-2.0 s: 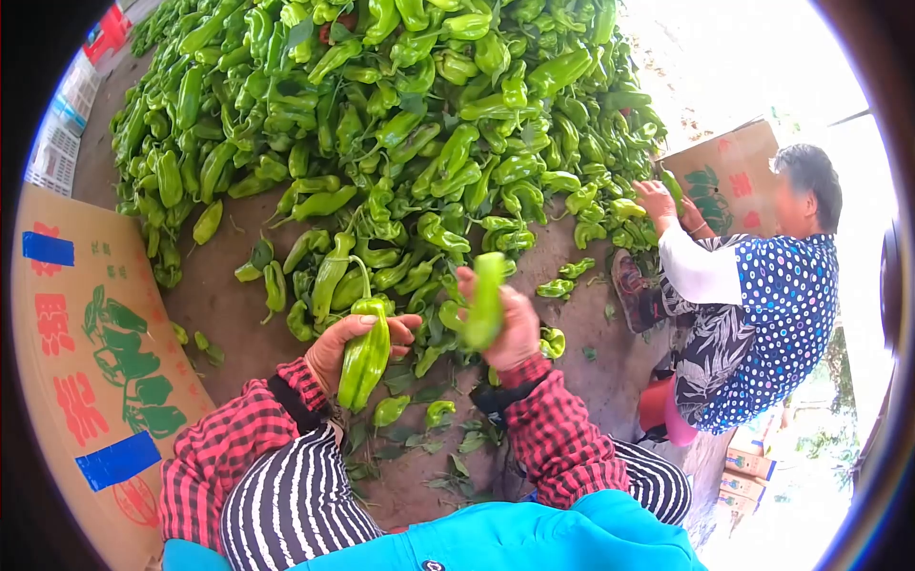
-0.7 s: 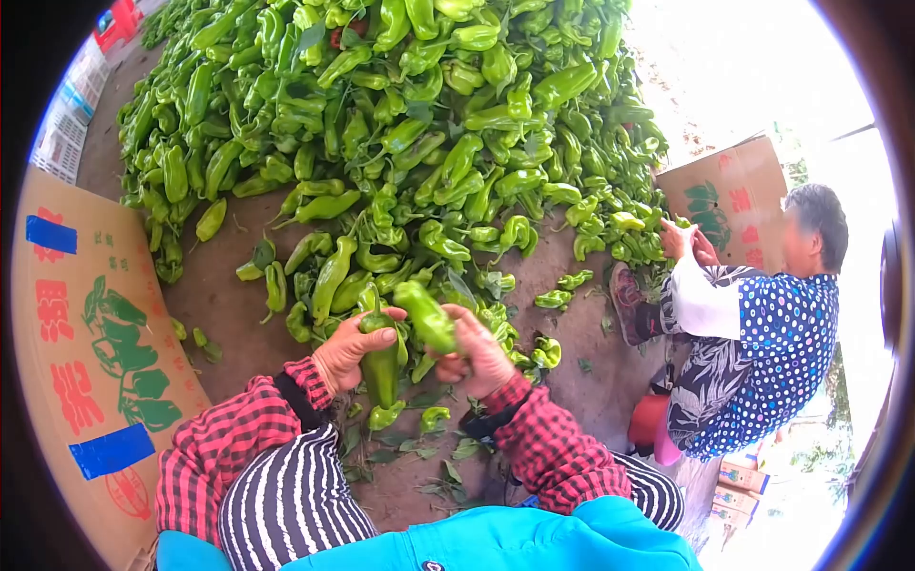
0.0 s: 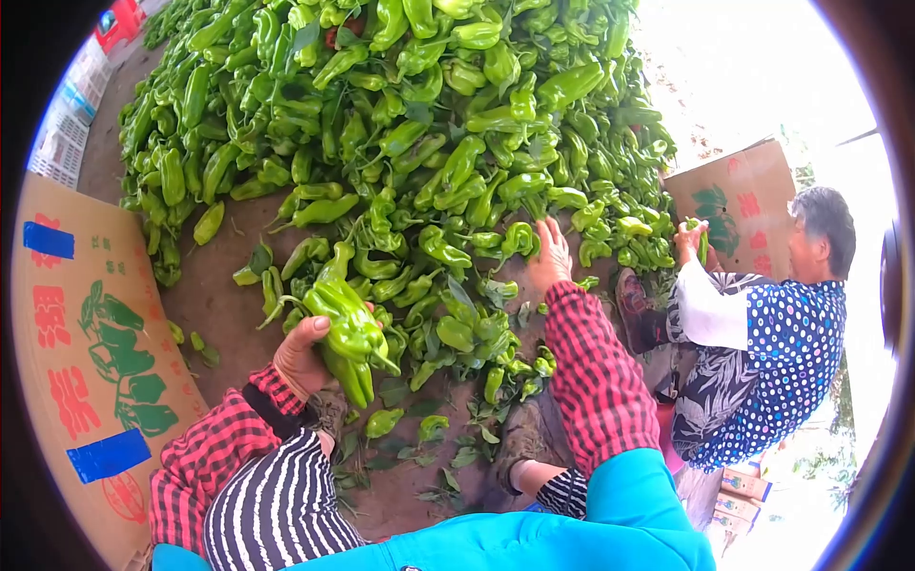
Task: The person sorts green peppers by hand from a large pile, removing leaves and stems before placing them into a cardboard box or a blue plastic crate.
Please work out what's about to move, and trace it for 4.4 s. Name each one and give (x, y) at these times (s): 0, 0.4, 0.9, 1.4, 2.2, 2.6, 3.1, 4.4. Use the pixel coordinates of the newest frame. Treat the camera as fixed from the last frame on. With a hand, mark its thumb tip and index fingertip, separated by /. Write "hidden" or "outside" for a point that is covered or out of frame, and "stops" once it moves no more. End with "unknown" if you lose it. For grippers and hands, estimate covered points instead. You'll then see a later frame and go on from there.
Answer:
bunch of green peppers: (347, 334) (357, 341) (358, 364) (354, 392) (363, 409) (367, 396) (364, 386) (358, 385)
small green pepper: (522, 238) (536, 262) (412, 344) (404, 420) (398, 439) (403, 421) (404, 409) (395, 412)
small wrinkled green peppers: hidden hidden (539, 315) (539, 315) (539, 315) (547, 318) (562, 313) (522, 245)
left hand: (324, 317)/(358, 297) (334, 337)/(376, 309) (315, 356)/(379, 341) (300, 385)/(373, 400) (320, 402)/(385, 415) (325, 386)/(386, 396) (321, 377)/(380, 384) (317, 380)/(373, 383)
right hand: (532, 265)/(532, 227) (533, 273)/(538, 259) (398, 360)/(408, 315) (436, 339)/(412, 328) (553, 336)/(583, 318) (517, 318)/(539, 305) (553, 321)/(567, 306) (515, 242)/(527, 221)

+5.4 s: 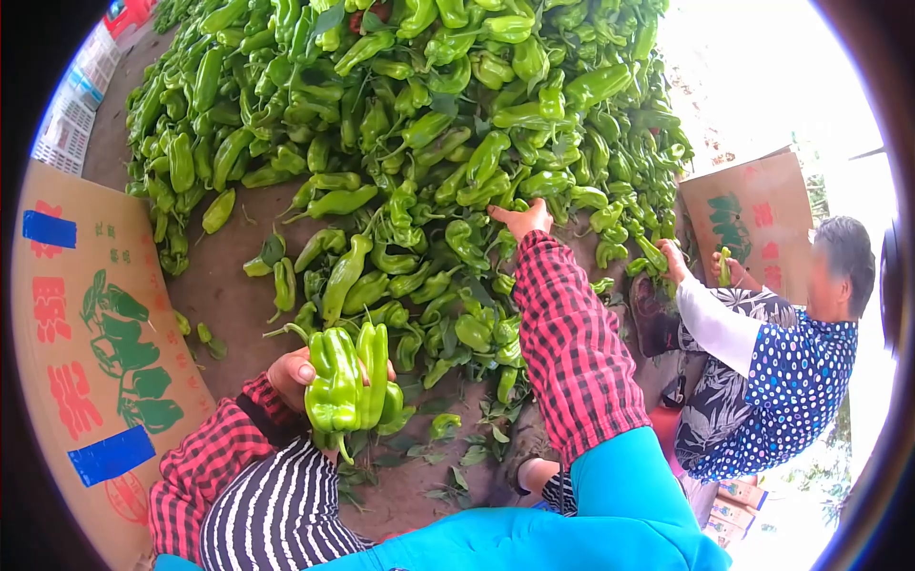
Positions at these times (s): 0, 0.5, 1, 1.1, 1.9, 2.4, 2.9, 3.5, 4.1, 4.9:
bunch of long green peppers: hidden hidden hidden hidden hidden (550, 251) (548, 224) (601, 280) (716, 389) (733, 513)
right hand: (491, 210)/(533, 204) (526, 246)/(536, 238) (576, 283)/(578, 272) (592, 287)/(594, 278) (529, 258)/(544, 249) (537, 269)/(547, 267) (536, 232)/(550, 226) (636, 286)/(602, 264) (765, 402)/(731, 333) (769, 504)/(765, 461)

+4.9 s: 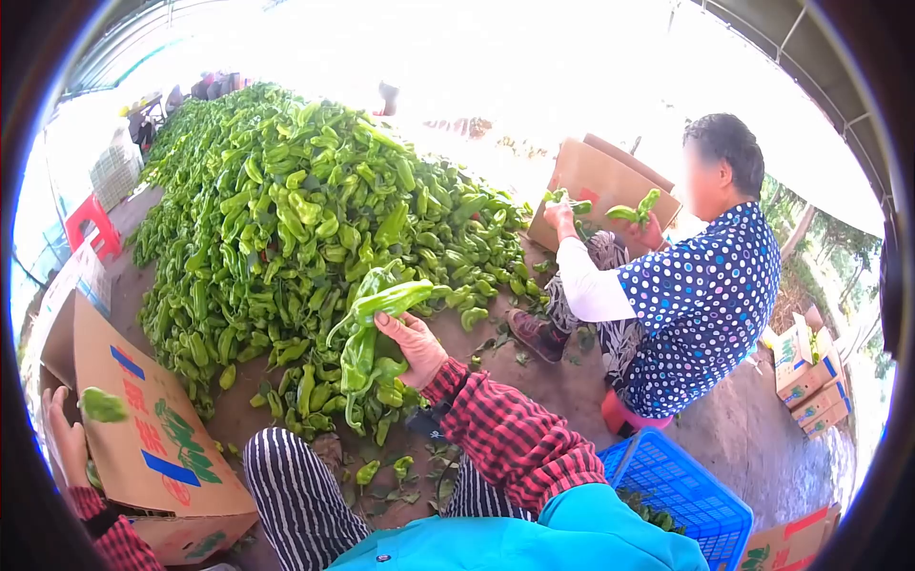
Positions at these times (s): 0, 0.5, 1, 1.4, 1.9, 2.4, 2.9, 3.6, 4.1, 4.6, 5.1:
bunch of long green peppers: (375, 331) (375, 326) (393, 350) (366, 403) (359, 422) (346, 427) (113, 469) hidden hidden hidden hidden
bunch of short green peppers: hidden hidden hidden hidden hidden hidden (381, 428) (363, 404) (395, 413) (314, 409) (294, 426)
stubby green pepper: hidden hidden hidden hidden hidden hidden hidden (200, 495) (297, 457) (280, 436) (284, 430)
left hand: (67, 420)/(56, 392) (251, 425)/(244, 377) (369, 429)/(369, 399) (351, 396)/(345, 358) (369, 436)/(358, 388) (347, 452)/(347, 393) (133, 490)/(83, 439) (187, 512)/(182, 505) (299, 467)/(290, 459) (277, 439)/(287, 434) (282, 427)/(293, 419)
right hand: (380, 317)/(371, 308) (387, 317)/(377, 304) (408, 336)/(398, 318) (368, 413)/(349, 389) (365, 439)/(351, 407) (378, 448)/(349, 413) (363, 417)/(376, 412) (356, 393)/(351, 370) (391, 397)/(388, 382) (311, 399)/(307, 395) (293, 423)/(291, 410)

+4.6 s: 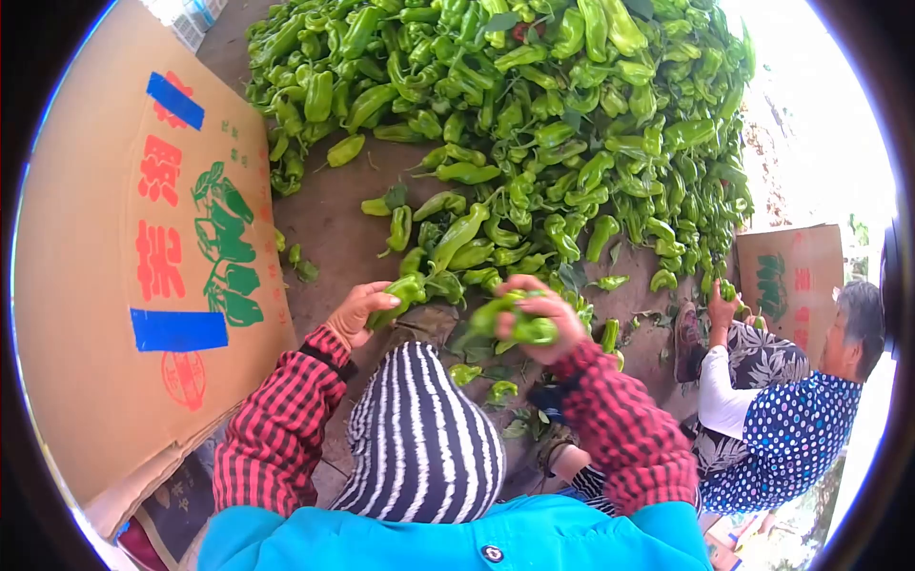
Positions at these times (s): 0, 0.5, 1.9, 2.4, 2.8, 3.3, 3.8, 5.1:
bunch of short green peppers: (515, 320) (445, 306) (414, 291) (436, 294) (452, 307) (422, 289) (416, 287) hidden
glossy green pepper: hidden hidden (571, 312) (577, 330) (477, 319) hidden hidden hidden
left hand: (400, 308)/(408, 292) (427, 302)/(436, 281) (409, 306)/(424, 290) (431, 315)/(453, 288) (434, 331)/(457, 315) (397, 312)/(422, 297) (391, 307)/(412, 294) unknown
right hand: (523, 304)/(512, 287) (450, 306)/(458, 283) (556, 323)/(579, 322) (582, 344)/(575, 328) (492, 317)/(487, 306) (557, 289)/(564, 283) (565, 317)/(576, 299) (460, 332)/(488, 309)

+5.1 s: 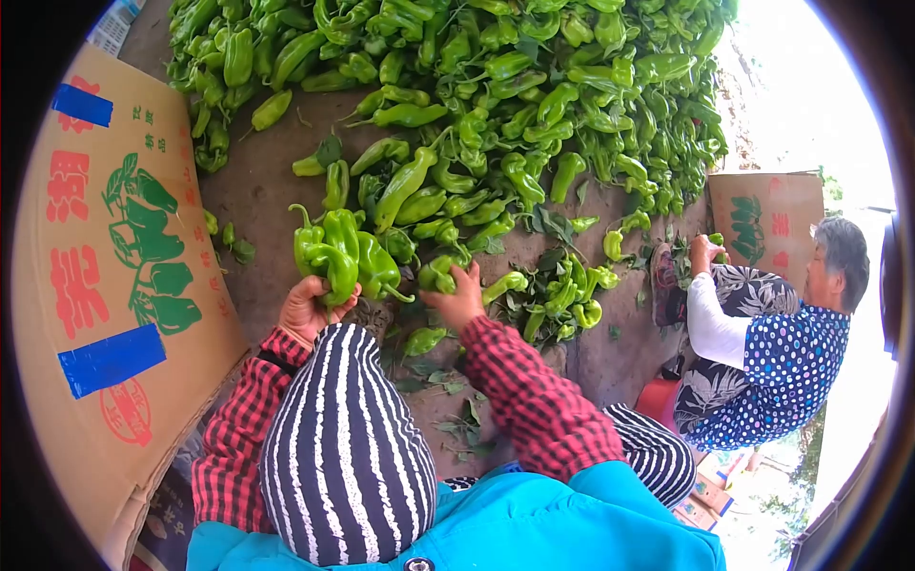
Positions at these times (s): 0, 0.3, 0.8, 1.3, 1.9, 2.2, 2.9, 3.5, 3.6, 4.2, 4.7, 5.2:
bunch of short green peppers: hidden (336, 255) (197, 295) hidden hidden hidden hidden hidden hidden hidden hidden hidden
handful of green peppers: (442, 273) (469, 280) (592, 344) (563, 382) (586, 404) (545, 349) (443, 232) (421, 243) (429, 248) (412, 239) (414, 230) (406, 234)
ridged green pepper: hidden hidden hidden hidden hidden hidden (564, 245) (526, 194) (516, 206) hidden hidden hidden
right hand: (422, 296)/(449, 266) (454, 294)/(463, 271) (641, 342)/(602, 316) (610, 376)/(566, 337) (628, 402)/(588, 362) (532, 383)/(562, 311) (443, 290)/(475, 189) (537, 211)/(523, 205) (524, 228)/(510, 219) (552, 159)/(553, 156) (602, 196)/(597, 198) (557, 177)/(566, 181)

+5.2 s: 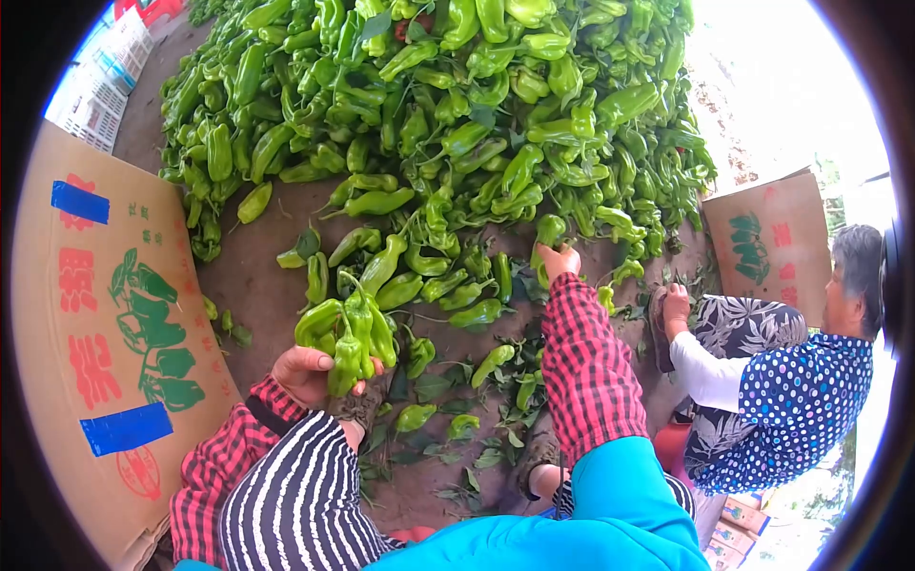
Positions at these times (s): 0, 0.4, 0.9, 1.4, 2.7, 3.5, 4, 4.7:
handful of green peppers: (346, 337) (295, 324) hidden hidden hidden hidden hidden hidden
curved green pepper: (549, 236) (575, 317) (524, 401) (492, 427) (347, 395) (335, 377) (341, 378) (355, 393)
left hand: (327, 359)/(368, 322) (285, 362)/(318, 302) unknown
right hand: (535, 243)/(548, 244) (592, 331)/(564, 287) (560, 414)/(520, 367) (526, 435)/(493, 397) (392, 282)/(408, 261) (519, 303)/(524, 262) (506, 259)/(516, 253) (481, 302)/(494, 288)

